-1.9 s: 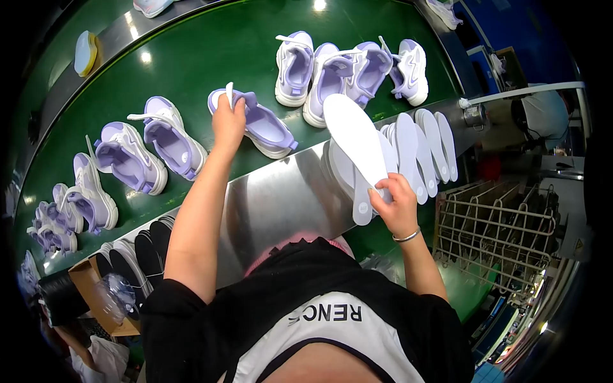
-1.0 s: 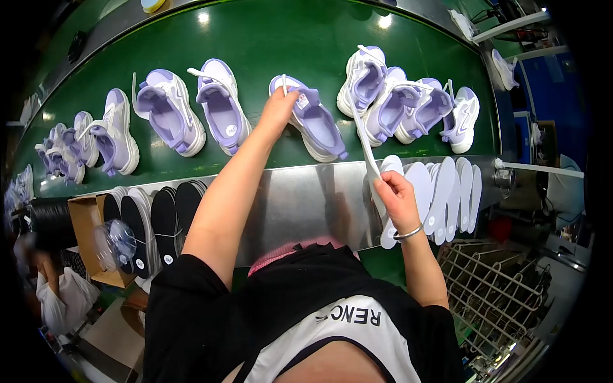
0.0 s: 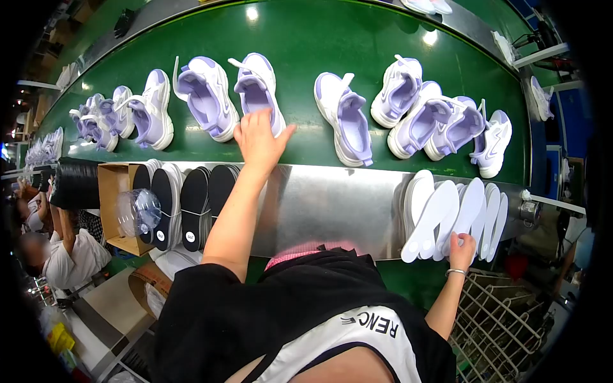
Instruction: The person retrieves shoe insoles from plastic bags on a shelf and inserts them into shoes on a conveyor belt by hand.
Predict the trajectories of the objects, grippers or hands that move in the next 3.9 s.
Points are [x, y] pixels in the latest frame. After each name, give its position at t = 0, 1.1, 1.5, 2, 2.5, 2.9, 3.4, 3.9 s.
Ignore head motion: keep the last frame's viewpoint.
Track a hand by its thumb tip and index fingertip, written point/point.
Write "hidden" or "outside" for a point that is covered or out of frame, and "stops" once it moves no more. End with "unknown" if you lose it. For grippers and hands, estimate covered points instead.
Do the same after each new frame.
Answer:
white and purple sneaker: [345, 120] [348, 102] [352, 106] [348, 95] [409, 63] [463, 67] [429, 79] [429, 79]
white and purple sneaker: [259, 94] [309, 108] [313, 108] [305, 109] stops
white and purple sneaker: [419, 120] [419, 120] [419, 120] [423, 111] [544, 127] [558, 145] [494, 117] [394, 128]
left hand: [286, 121]/[270, 108] [334, 168]/[329, 145] [334, 149]/[333, 134] [382, 136]/[386, 119] [411, 135]/[426, 132] [469, 115]/[479, 115] [424, 89]/[433, 82] [318, 118]/[286, 96]
right hand: [455, 236]/[460, 237] [339, 165]/[331, 132] [364, 144]/[364, 127] [416, 135]/[425, 130] [521, 157]/[533, 155] [527, 186]/[539, 185] [471, 180]/[483, 171] [417, 170]/[427, 154]

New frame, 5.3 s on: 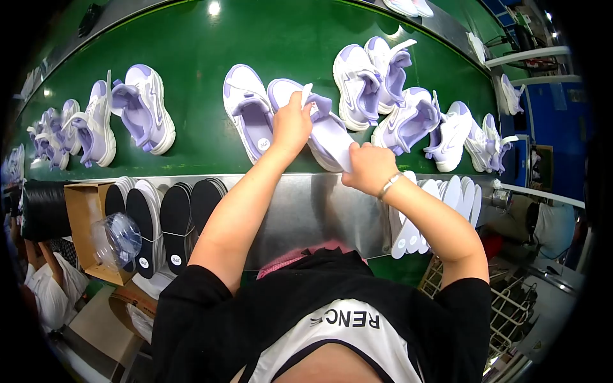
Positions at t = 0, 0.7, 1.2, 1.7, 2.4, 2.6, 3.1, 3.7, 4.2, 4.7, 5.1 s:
white and purple sneaker: [356, 86] [356, 86] [356, 86] [356, 86] [356, 86] [352, 89] [360, 119] [357, 123] [355, 121] stops
white and purple sneaker: [308, 123] [308, 122] [308, 123] [311, 126] [275, 107] stops
white insole: [332, 142] [320, 128] [323, 132] [325, 142] [301, 131] [294, 129] [277, 122] stops
white insole: hidden hidden hidden hidden [433, 213] [436, 212] [430, 167] [381, 132] [383, 138] hidden hidden
left hand: [310, 105]/[303, 98] [311, 105]/[303, 99] [311, 104]/[304, 98] [307, 120]/[295, 106] [375, 119]/[378, 99] [382, 136]/[382, 125] [381, 123]/[376, 103] [366, 104]/[362, 103] [373, 114]/[364, 106] [358, 121]/[356, 104] [358, 121]/[357, 106]
right hand: [355, 164]/[355, 151] [324, 148]/[323, 143] [333, 157]/[333, 155] [383, 109]/[378, 102] [448, 181]/[451, 181] [421, 218]/[436, 218] [436, 198]/[436, 193] [393, 136]/[394, 135] [384, 149]/[387, 145] [371, 143]/[373, 138] [369, 142]/[369, 140]

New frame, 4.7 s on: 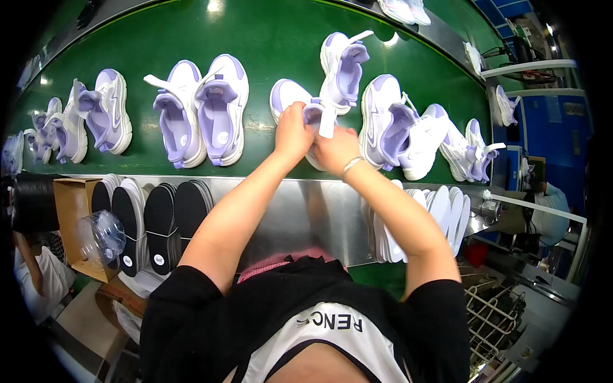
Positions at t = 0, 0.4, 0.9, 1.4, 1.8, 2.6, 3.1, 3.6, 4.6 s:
white and purple sneaker: [305, 123] [304, 122] [310, 124] [307, 123] [323, 135] [323, 135] [323, 135] [323, 135] [312, 134]
white insole: hidden hidden hidden [363, 167] [410, 210] [404, 216] [444, 229] [429, 228] hidden
white insole: hidden hidden hidden hidden hidden hidden [456, 222] [436, 220] [328, 146]
left hand: [305, 122]/[303, 104] [304, 123]/[304, 106] [319, 117]/[314, 107] [312, 103]/[305, 108] [369, 204]/[358, 180] [398, 211]/[396, 200] [439, 225]/[438, 214] [427, 220]/[426, 212] [316, 115]/[306, 114]
right hand: [318, 146]/[321, 141] [319, 145]/[320, 143] [321, 145]/[324, 143] [364, 208]/[367, 207] [396, 258]/[403, 255] [434, 227]/[442, 227] [450, 233]/[455, 234] [425, 235]/[433, 229] [350, 157]/[350, 155]

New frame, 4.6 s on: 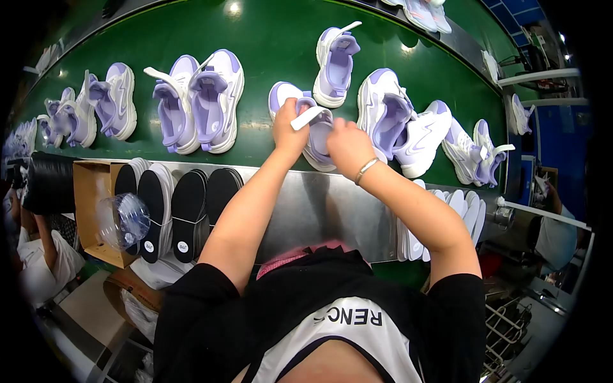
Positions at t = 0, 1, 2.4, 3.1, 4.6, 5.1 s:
white and purple sneaker: [334, 66] [334, 66] [334, 66] [349, 76] [356, 91] [356, 91]
white and purple sneaker: [305, 124] [310, 128] [301, 119] [270, 90] [306, 91] [303, 92]
white and purple sneaker: [423, 139] [423, 139] [423, 139] [436, 119] stops
white insole: [322, 137] [332, 142] [313, 138] [270, 102] hidden hidden
left hand: [306, 105]/[298, 105] [315, 122]/[302, 108] [292, 112]/[292, 97] [362, 116]/[355, 113] [310, 123]/[295, 114] [310, 118]/[305, 114]
right hand: [339, 146]/[339, 144] [351, 161]/[352, 155] [340, 159]/[336, 146] [440, 158]/[446, 142] [316, 119]/[317, 115] [307, 119]/[309, 117]

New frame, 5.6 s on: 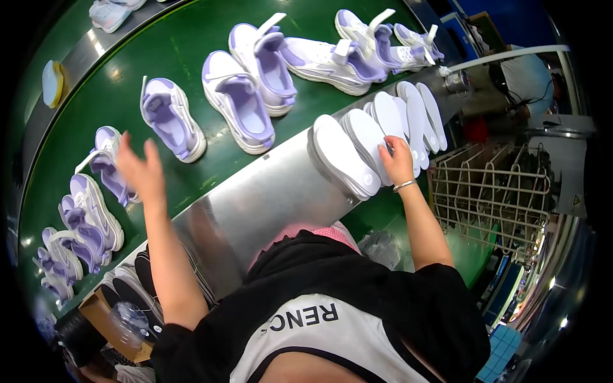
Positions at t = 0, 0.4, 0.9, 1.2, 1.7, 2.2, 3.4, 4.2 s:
white and purple sneaker: [172, 120] [188, 124] [181, 140] [182, 144] [178, 137] [181, 137] [186, 135] hidden
white and purple sneaker: [238, 102] [238, 102] [238, 102] [238, 102] [238, 102] [238, 102] [237, 107] [297, 79]
white insole: [369, 142] [372, 137] [221, 153] [196, 146] hidden hidden hidden hidden
left hand: [148, 144]/[122, 136] [193, 134]/[168, 124] [167, 124]/[165, 125] [162, 133]/[160, 135] [163, 134]/[161, 134] [164, 134]/[161, 135] [233, 120]/[223, 100] [294, 88]/[286, 66]
right hand: [379, 148]/[385, 139] [377, 154]/[385, 145] [211, 149]/[222, 148] [218, 158]/[220, 146] [201, 153]/[203, 154] [197, 156]/[197, 151] [428, 97]/[428, 91] [424, 62]/[427, 58]

